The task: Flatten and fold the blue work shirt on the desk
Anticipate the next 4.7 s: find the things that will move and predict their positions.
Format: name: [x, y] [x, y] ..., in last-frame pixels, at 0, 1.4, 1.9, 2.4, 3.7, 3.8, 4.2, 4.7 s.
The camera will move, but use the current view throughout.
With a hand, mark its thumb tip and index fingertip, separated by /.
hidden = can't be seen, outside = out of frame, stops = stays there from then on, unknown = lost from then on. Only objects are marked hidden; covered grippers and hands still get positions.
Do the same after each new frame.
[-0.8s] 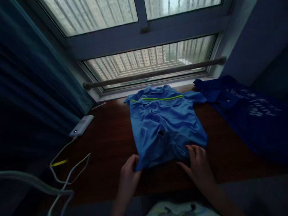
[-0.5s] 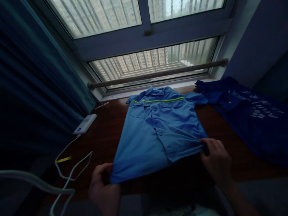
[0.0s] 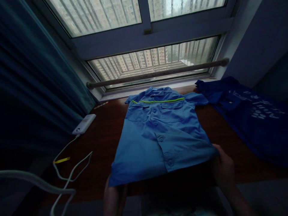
light blue work shirt with a neon stripe: [161, 129] hidden hidden [165, 151] [165, 137] [165, 137] [164, 132] [164, 132]

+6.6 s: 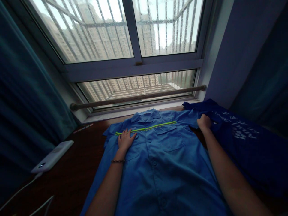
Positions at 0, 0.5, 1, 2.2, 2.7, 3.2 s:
right hand: [200, 119]/[202, 117] [192, 122]/[194, 121] [176, 114]/[172, 110] [169, 128]/[169, 123] stops

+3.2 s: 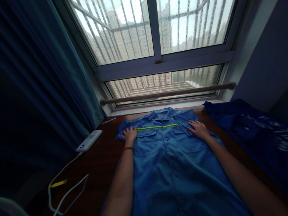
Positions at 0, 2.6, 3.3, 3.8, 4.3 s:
left hand: [137, 127]/[133, 127] [120, 124]/[120, 120] [153, 130]/[152, 126] [141, 122]/[138, 120] unknown
right hand: [188, 128]/[188, 123] [188, 128]/[188, 123] [188, 128]/[188, 123] [189, 121]/[188, 120] unknown

